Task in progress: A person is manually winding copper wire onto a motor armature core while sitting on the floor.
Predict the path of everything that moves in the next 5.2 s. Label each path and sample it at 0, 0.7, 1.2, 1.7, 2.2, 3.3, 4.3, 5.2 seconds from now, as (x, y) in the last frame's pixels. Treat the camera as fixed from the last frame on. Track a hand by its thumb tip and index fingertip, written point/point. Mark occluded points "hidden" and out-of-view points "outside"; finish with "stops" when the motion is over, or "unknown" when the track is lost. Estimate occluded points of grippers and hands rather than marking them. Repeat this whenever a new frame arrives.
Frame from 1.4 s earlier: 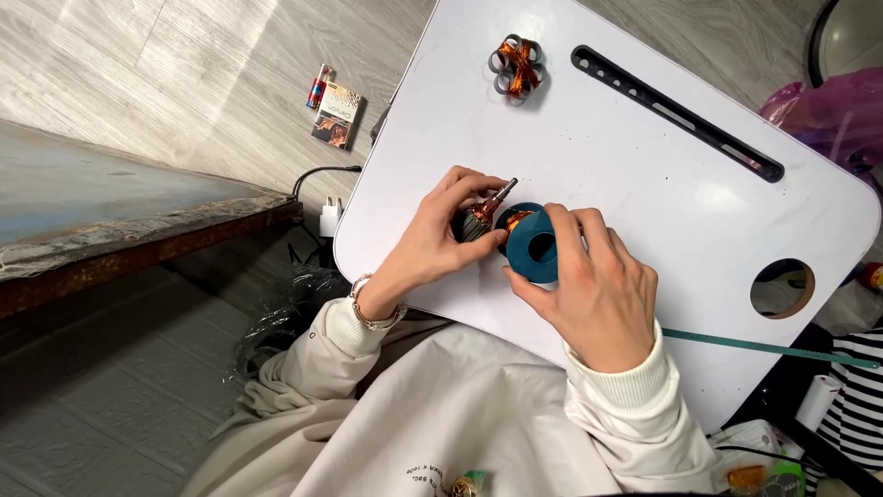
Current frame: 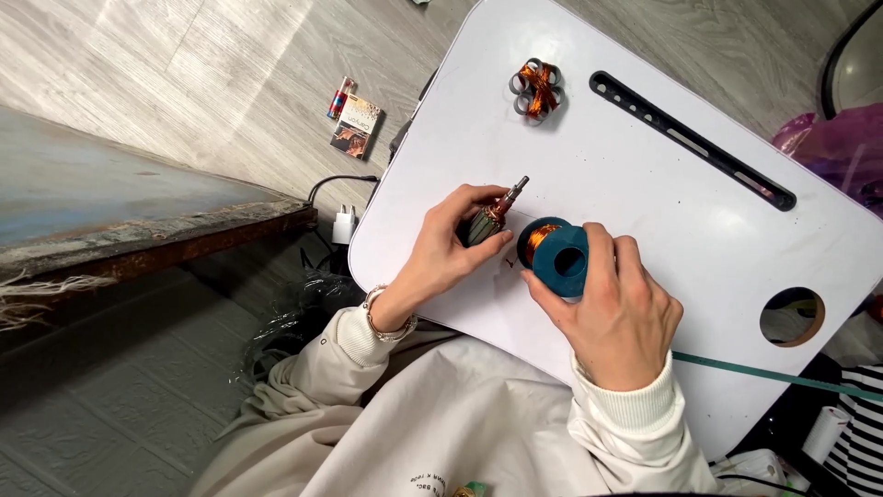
motor armature with metal shaft: (490, 218) (499, 211) (494, 221) (491, 221) (496, 228) (450, 218) (424, 227) (430, 232)
teal spool of copper wire: (556, 255) (560, 253) (560, 254) (564, 254) (560, 252) (567, 253) (575, 250) (607, 244)
left hand: (507, 238)/(507, 194) (509, 229)/(503, 186) (509, 243)/(495, 207) (510, 241)/(498, 200) (514, 246)/(510, 200) (461, 233)/(465, 205) (433, 240)/(432, 226) (440, 243)/(442, 231)
right hand: (534, 274)/(591, 230) (534, 269)/(587, 230) (537, 290)/(563, 215) (560, 292)/(574, 216) (543, 283)/(582, 218) (557, 204)/(548, 200) (570, 264)/(603, 220) (587, 272)/(614, 212)

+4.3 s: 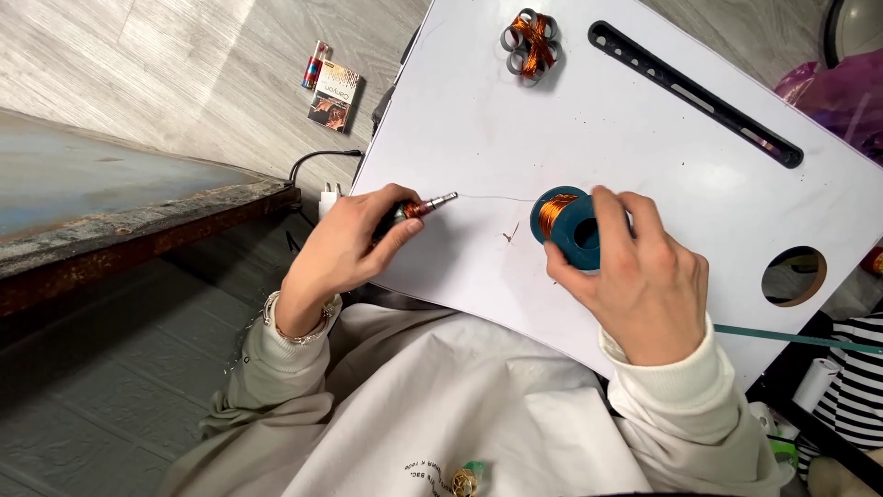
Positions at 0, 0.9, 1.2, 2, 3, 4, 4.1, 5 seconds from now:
motor armature with metal shaft: (408, 211) (415, 216) (403, 214) (370, 217) (346, 202) (350, 208) stops
teal spool of copper wire: (571, 226) (606, 218) (618, 217) (658, 217) (684, 228) (691, 234) (691, 236) (647, 238)
left hand: (419, 224)/(417, 209) (427, 228)/(429, 214) (415, 227)/(417, 212) (380, 228)/(387, 213) (358, 207)/(366, 187) (363, 216)/(365, 200) (361, 218)/(366, 200) (370, 213)/(376, 200)
right hand: (567, 241)/(601, 193) (585, 249)/(612, 184) (595, 227)/(647, 180) (656, 218)/(704, 179) (668, 262)/(717, 191) (663, 267)/(721, 192) (679, 271)/(723, 199) (633, 287)/(664, 208)

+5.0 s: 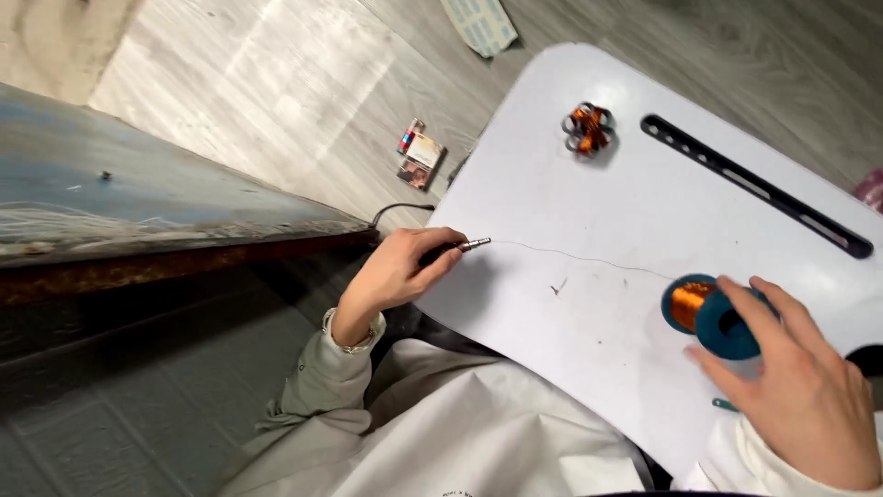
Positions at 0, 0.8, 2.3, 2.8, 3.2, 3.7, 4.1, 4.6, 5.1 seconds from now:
motor armature with metal shaft: (446, 250) (488, 271) (496, 245) (496, 250) (493, 247) (519, 252) (526, 258) (540, 270) (554, 269)
teal spool of copper wire: (713, 312) (691, 301) (681, 295) (696, 301) stops
left hand: (456, 255)/(462, 247) (496, 279)/(503, 268) (500, 236)/(518, 238) (499, 238)/(518, 245) (498, 239)/(515, 243) (519, 234)/(542, 241) (520, 230)/(548, 247) (542, 242)/(574, 248) (555, 246)/(584, 235)
right hand: (701, 365)/(735, 290) (660, 343)/(717, 271) (665, 307)/(707, 259) (537, 289)/(528, 280) (643, 336)/(661, 264) (628, 315)/(644, 273) (556, 276)/(556, 278) (572, 265)/(574, 271) (586, 255)/(589, 264)

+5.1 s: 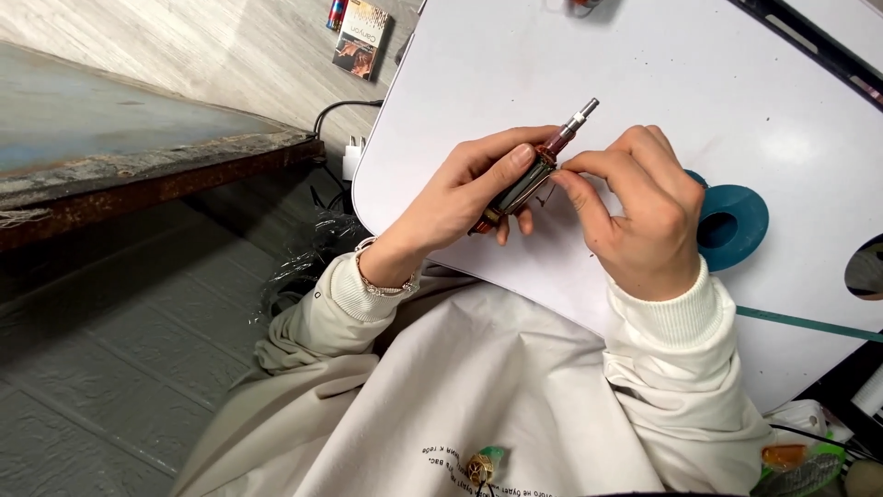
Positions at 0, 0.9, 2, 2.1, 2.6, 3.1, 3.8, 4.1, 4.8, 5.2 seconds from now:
motor armature with metal shaft: (524, 179) (530, 179) (494, 177) (487, 177) (460, 166) (508, 211) (539, 255) (540, 257) (546, 227) (557, 255)
teal spool of copper wire: (723, 222) (723, 222) (684, 205) (683, 210) (747, 181) (783, 179) stops
left hand: (523, 150)/(559, 131) (538, 187)/(570, 146) (512, 184)/(524, 171) (509, 185)/(518, 174) (473, 171)/(479, 173) (514, 216)/(527, 218) (546, 268)/(557, 254) (545, 274)/(567, 253) (558, 243)/(586, 212) (566, 275)/(578, 254)
right hand: (562, 158)/(566, 169) (558, 167)/(563, 173) (634, 214)/(730, 145) (648, 227)/(726, 165) (724, 249)/(736, 234) (583, 234)/(587, 204) (612, 233)/(617, 225) (610, 244)/(616, 238) (621, 226)/(632, 220) (626, 216)/(644, 215)

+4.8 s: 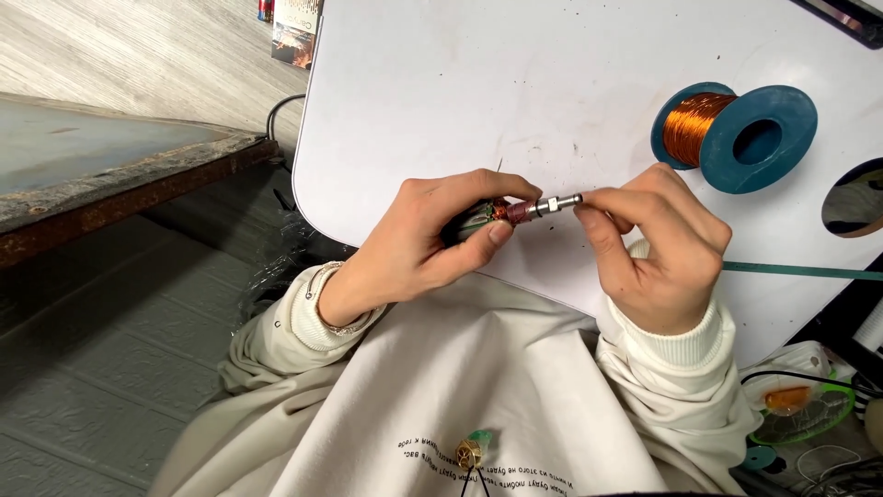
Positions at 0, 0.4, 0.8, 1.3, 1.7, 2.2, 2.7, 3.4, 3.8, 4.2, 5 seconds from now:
motor armature with metal shaft: (490, 217) (507, 245) (518, 253) (516, 247) (516, 252) (517, 255) (485, 221) (422, 126) (418, 128) (391, 116) (448, 144)
teal spool of copper wire: (734, 134) (734, 134) (734, 134) (734, 134) (734, 134) (734, 134) (734, 134) (734, 134) (734, 134) (723, 143) (721, 155)
left hand: (504, 232)/(532, 196) (518, 265)/(530, 240) (527, 275)/(543, 245) (520, 267)/(541, 234) (528, 276)/(540, 229) (519, 282)/(520, 226) (487, 247)/(493, 207) (433, 137)/(414, 101) (424, 142)/(409, 105) (399, 123)/(384, 94) (441, 154)/(436, 119)
right hand: (577, 205)/(586, 197) (579, 194)/(596, 191) (556, 192)/(574, 191) (550, 187)/(563, 187) (546, 185)/(556, 185) (555, 183)/(562, 179) (581, 184)/(585, 181) (552, 179)/(549, 185) (641, 179)/(664, 139) (732, 190)/(778, 100) (488, 191)/(485, 168)

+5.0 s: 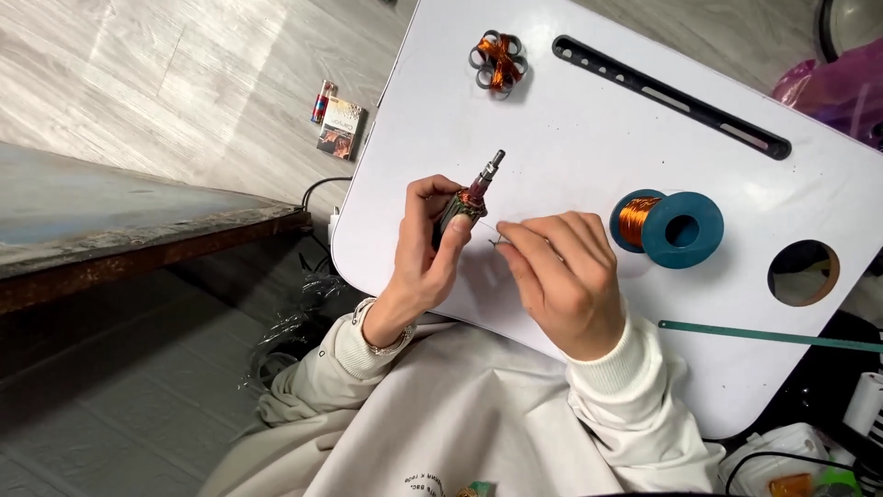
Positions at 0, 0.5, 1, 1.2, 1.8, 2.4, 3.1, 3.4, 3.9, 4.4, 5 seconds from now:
motor armature with metal shaft: (466, 206) (485, 227) (497, 250) (511, 272) (511, 292) (520, 265) (526, 227) (517, 217) (510, 208) (480, 183) (408, 158)
teal spool of copper wire: (666, 226) (666, 226) (666, 226) (666, 226) (666, 226) (666, 226) (666, 226) (666, 226) (666, 226) (649, 220) (721, 205)
left hand: (461, 213)/(458, 187) (464, 229)/(477, 202) (483, 242)/(503, 221) (501, 274)/(513, 255) (515, 308)/(506, 267) (532, 278)/(517, 237) (532, 242)/(516, 207) (528, 232)/(510, 204) (521, 223)/(501, 195) (491, 198)/(479, 179) (425, 158)/(402, 144)
right hand: (497, 242)/(495, 224) (525, 235)/(514, 242) (523, 236)/(521, 250) (536, 246)/(537, 260) (538, 259)/(535, 265) (535, 247)/(545, 251) (553, 241)/(554, 239) (540, 234)/(540, 228) (550, 239)/(544, 210) (655, 249)/(670, 240) (729, 217)/(748, 208)

